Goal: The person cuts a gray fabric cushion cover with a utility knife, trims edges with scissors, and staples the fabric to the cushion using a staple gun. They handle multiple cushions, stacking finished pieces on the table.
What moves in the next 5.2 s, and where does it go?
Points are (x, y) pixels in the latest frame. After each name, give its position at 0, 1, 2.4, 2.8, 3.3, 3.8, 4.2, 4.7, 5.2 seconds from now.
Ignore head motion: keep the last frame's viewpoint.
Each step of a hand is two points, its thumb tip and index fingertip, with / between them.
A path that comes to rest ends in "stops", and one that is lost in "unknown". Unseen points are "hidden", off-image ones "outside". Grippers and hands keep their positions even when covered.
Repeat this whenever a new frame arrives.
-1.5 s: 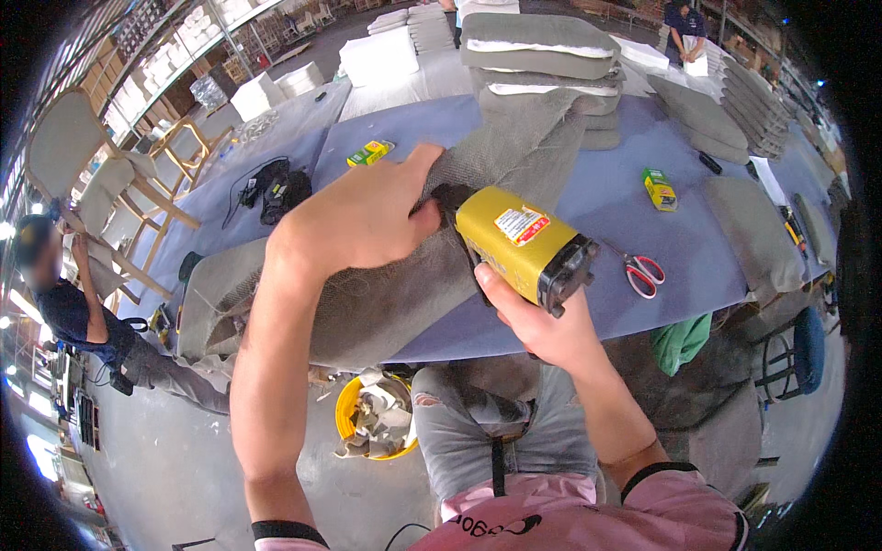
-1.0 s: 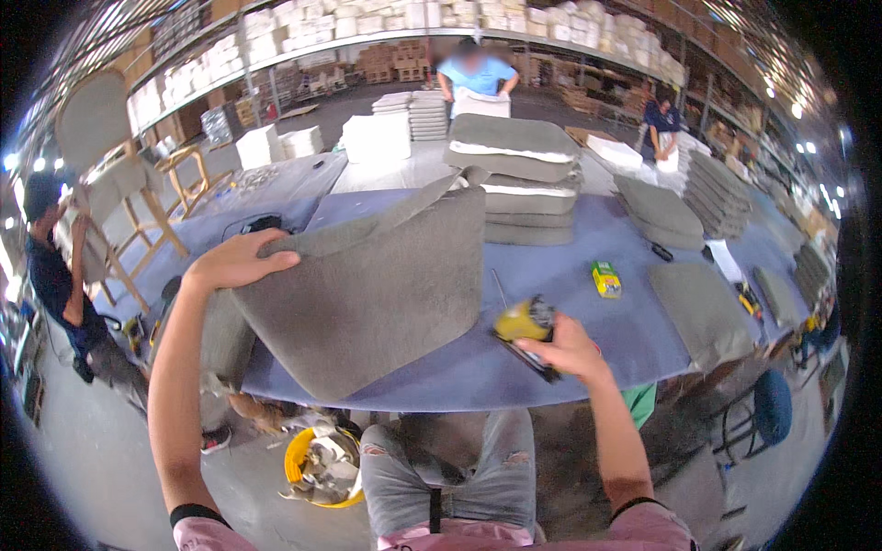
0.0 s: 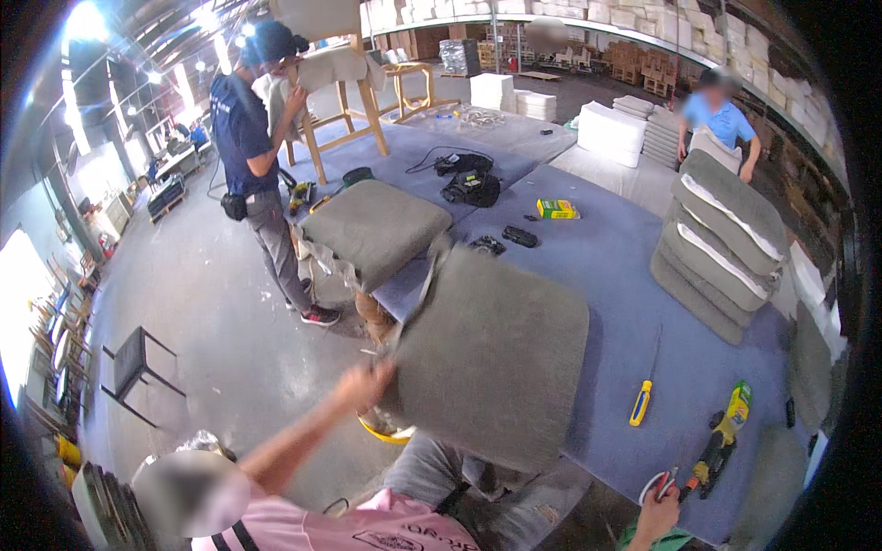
gray fabric-covered seat cushion: (489, 351) (565, 383) (575, 381) (574, 383) (566, 383) stops
scissors with red and white handles: (661, 485) (527, 473) (486, 429) (483, 429) (466, 459) (443, 450) stops
left hand: (403, 365)/(385, 377) (447, 389)/(451, 391) (467, 417)/(457, 424) (460, 416)/(450, 422) (434, 409)/(438, 403) (440, 404)/(444, 397) (444, 404)/(446, 398) (442, 408)/(443, 400) (432, 399)/(433, 392)
right hand: (658, 491)/(668, 493) (516, 476)/(538, 472) (476, 443)/(504, 444) (485, 440)/(508, 441) (450, 465)/(465, 486) (439, 452)/(431, 480) (436, 451)/(434, 481) stops

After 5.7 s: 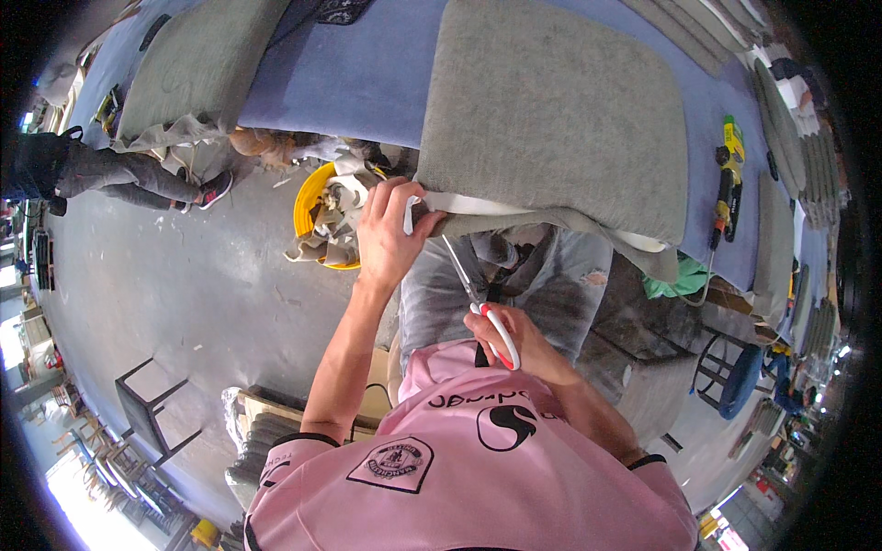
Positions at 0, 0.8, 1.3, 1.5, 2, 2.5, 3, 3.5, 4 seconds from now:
gray fabric-covered seat cushion: (554, 118) (552, 126) (553, 126) (554, 128) (553, 131) (553, 127) (564, 140) (564, 140) (568, 126)
scissors with red and white handles: (478, 304) (452, 304) (435, 283) (431, 282) (435, 285) (439, 271) (447, 294) (624, 329) (598, 340)
left hand: (433, 208)/(419, 191) (416, 230)/(410, 238) (421, 233)/(411, 246) (414, 236)/(404, 251) (412, 236)/(401, 252) (414, 239)/(404, 255) (366, 244)/(364, 242) (558, 276)/(554, 271) (645, 256)/(623, 248)
right hand: (468, 315)/(485, 342) (440, 314)/(442, 332) (422, 295)/(419, 311) (426, 289)/(414, 313) (422, 296)/(421, 315) (421, 280)/(432, 301) (435, 312)/(449, 314) (610, 329)/(595, 330) (596, 340)/(564, 351)

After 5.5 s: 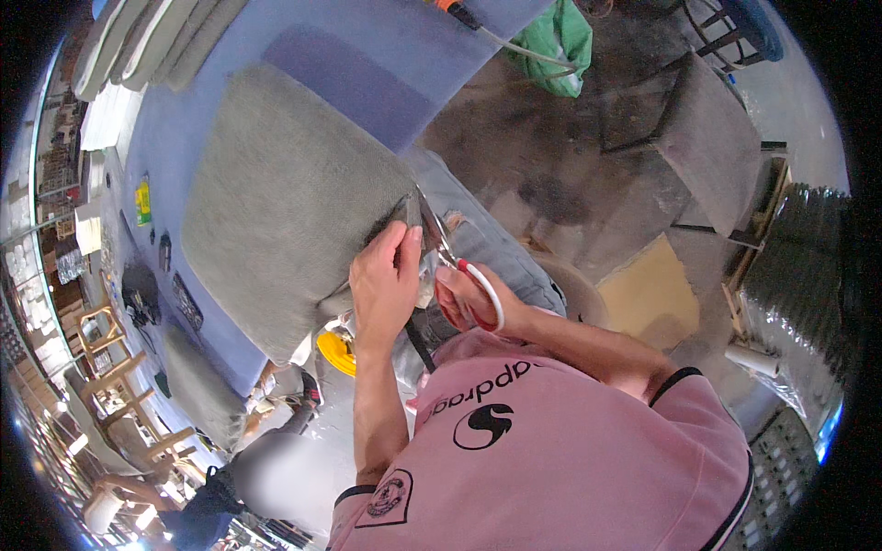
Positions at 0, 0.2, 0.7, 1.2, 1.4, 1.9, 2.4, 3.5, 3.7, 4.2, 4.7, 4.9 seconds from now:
gray fabric-covered seat cushion: (289, 207) (298, 224) (312, 243) (312, 258) (314, 264) (313, 252) (313, 253) (307, 244) (308, 244) (298, 239) (298, 239) (309, 199)
scissors with red and white handles: (452, 259) (499, 291) (516, 248) (525, 259) (517, 272) (508, 250) (552, 273) (502, 254) (493, 245) (489, 234) (349, 44) (348, 42)
left hand: (417, 233)/(402, 251) (435, 291)/(420, 307) (459, 323)/(443, 338) (459, 346)/(451, 359) (447, 318)/(459, 302) (446, 280)/(468, 280) (461, 274)/(473, 266) (465, 278)/(476, 277) (465, 279)/(475, 279) (488, 294)/(497, 286) (323, 366)/(329, 354) (310, 318)/(342, 306)
right hand: (438, 273)/(452, 305) (490, 309)/(513, 315) (527, 263)/(522, 242) (538, 272)/(554, 242) (535, 290)/(553, 256) (527, 253)/(539, 225) (564, 289)/(585, 261) (521, 271)/(563, 217) (517, 264)/(552, 206) (520, 248)/(538, 214) (405, 42)/(377, 14) (405, 71)/(402, 43)

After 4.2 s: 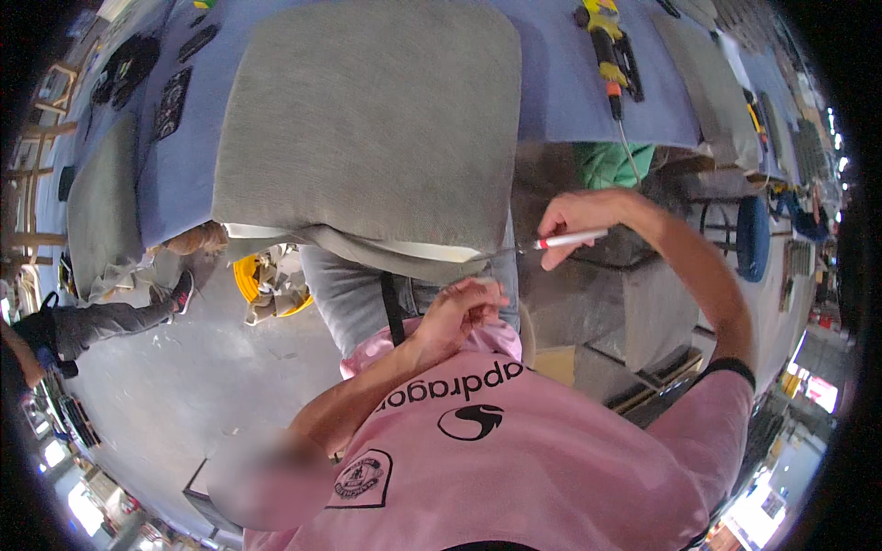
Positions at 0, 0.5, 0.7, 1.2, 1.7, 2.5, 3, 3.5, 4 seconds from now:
gray fabric-covered seat cushion: (372, 135) (372, 135) (397, 108) (368, 109) (232, 61) (303, 61) (267, 101) (262, 118) (233, 97)
scissors with red and white handles: (540, 244) (571, 59) (561, 56) stops
left hand: (487, 291)/(494, 291) (265, 263)/(269, 257) (299, 204)/(325, 219) (192, 223)/(235, 259) (88, 201)/(123, 183) unknown
right hand: (546, 270)/(567, 256) (585, 89)/(590, 59) (554, 100)/(561, 82) (542, 97)/(524, 93) (517, 71)/(545, 13) outside (471, 1)/outside (465, 11)/outside (471, 18)/outside

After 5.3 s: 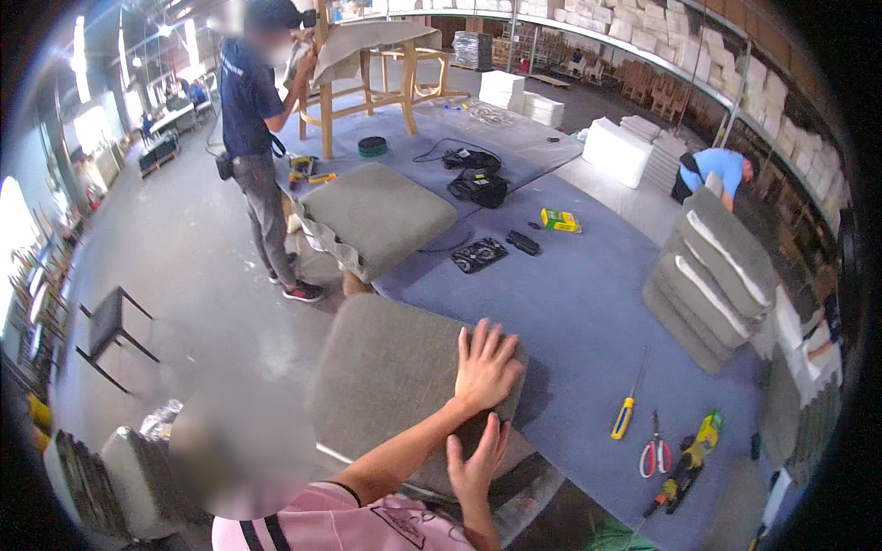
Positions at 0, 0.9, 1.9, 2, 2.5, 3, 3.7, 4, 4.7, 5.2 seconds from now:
gray fabric-covered seat cushion: (407, 379) (419, 401) (550, 330) (557, 327) (551, 313) (548, 303) (547, 304) (532, 302) (554, 256) (567, 245)
left hand: (516, 357)/(514, 327) (333, 393)/(328, 381) (538, 233)/(516, 203) (557, 214)/(515, 230) (531, 185)/(504, 204) (540, 187)/(507, 202) (559, 208)/(522, 222) (548, 212)/(518, 225) (560, 185)/(535, 202) (551, 200)/(526, 213)
right hand: (457, 441)/(488, 417) (483, 481)/(519, 463) (680, 413)/(668, 390) (656, 381)/(656, 374) (604, 341)/(602, 344) (596, 344)/(597, 345) (699, 355)/(693, 338) (474, 485)/(484, 473) (479, 395)/(484, 393) (481, 397)/(487, 397)

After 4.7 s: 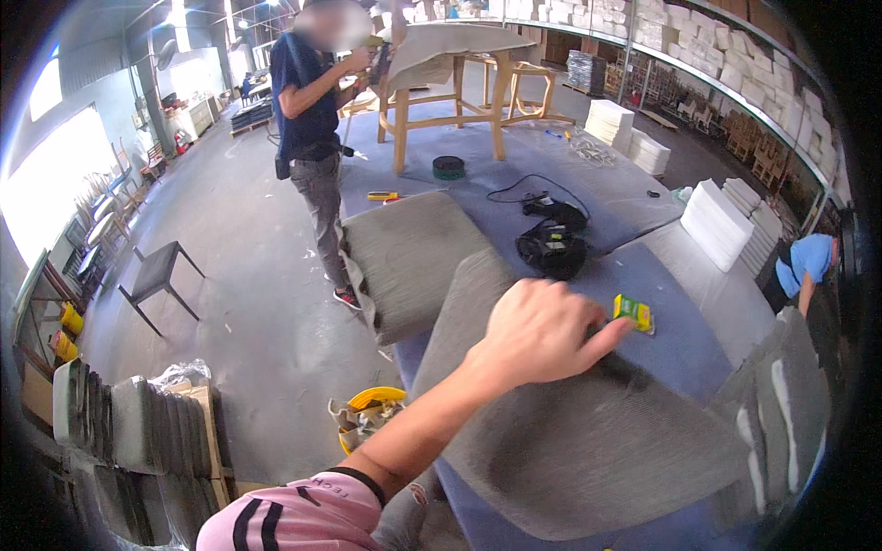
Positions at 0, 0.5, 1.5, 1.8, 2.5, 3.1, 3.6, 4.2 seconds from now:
gray fabric-covered seat cushion: (572, 427) (584, 440) (550, 472) (539, 492) (548, 546) outside (454, 550) outside
left hand: (622, 327)/(582, 333) (594, 361)/(554, 365) (589, 334)/(574, 321) (562, 364)/(544, 352) outside outside outside outside

